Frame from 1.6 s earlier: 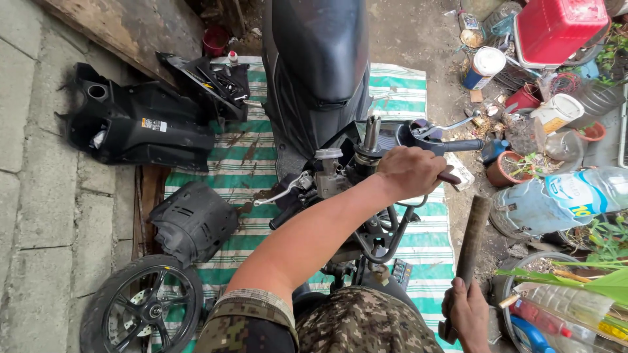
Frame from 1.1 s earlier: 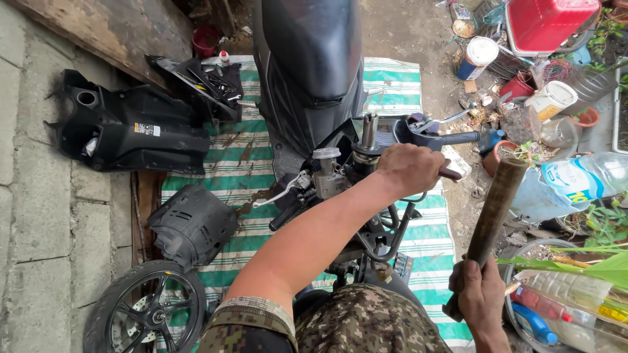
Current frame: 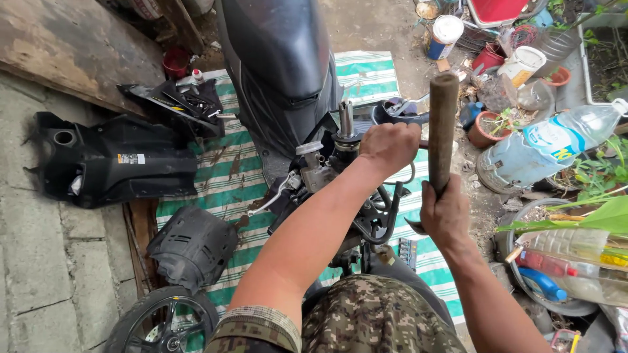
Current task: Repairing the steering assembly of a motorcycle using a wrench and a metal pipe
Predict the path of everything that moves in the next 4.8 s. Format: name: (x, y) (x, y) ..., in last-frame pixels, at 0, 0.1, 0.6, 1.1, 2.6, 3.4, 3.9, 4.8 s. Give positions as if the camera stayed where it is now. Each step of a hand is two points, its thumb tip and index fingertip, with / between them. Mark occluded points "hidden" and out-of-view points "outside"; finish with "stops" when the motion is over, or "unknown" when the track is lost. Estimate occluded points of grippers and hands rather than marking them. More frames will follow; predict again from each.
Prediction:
rusty metal pipe with claw head: (440, 152) (454, 158) (474, 170) (483, 201) (476, 180) (437, 130) (457, 137) (522, 157)
dark red-brown wrench: (423, 144) (426, 143) (423, 138) (428, 142) (427, 124) (420, 120) (418, 119) (415, 113)
left hand: (417, 135)/(408, 142) (417, 134)/(409, 140) (415, 132)/(409, 139) (431, 135)/(408, 135) (408, 117)/(407, 124) (405, 114)/(406, 118) (399, 118)/(399, 130) (396, 119)/(397, 132)
right hand: (426, 185)/(443, 187) (438, 195)/(453, 199) (444, 206)/(445, 211) (443, 203)/(448, 197) (441, 167)/(450, 168) (425, 155)/(434, 159) (440, 167)/(440, 172) (455, 166)/(448, 174)

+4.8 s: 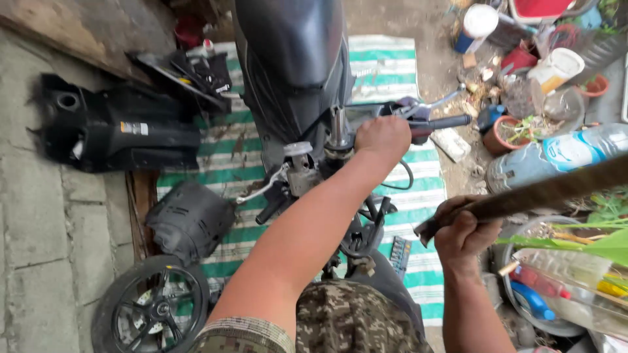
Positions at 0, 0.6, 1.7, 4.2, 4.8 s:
rusty metal pipe with claw head: (520, 200) (453, 164) (466, 270) (296, 15) (298, 29)
dark red-brown wrench: (417, 131) hidden (419, 143) hidden (259, 296)
left hand: (395, 136)/(396, 148) (392, 125)/(394, 133) (406, 144)/(409, 146) (268, 338)/(265, 339) (274, 284)/(273, 287)
right hand: (447, 199)/(440, 204) (423, 177)/(424, 176) (457, 282)/(457, 295) (285, 34)/(301, 9) (373, 89)/(378, 70)

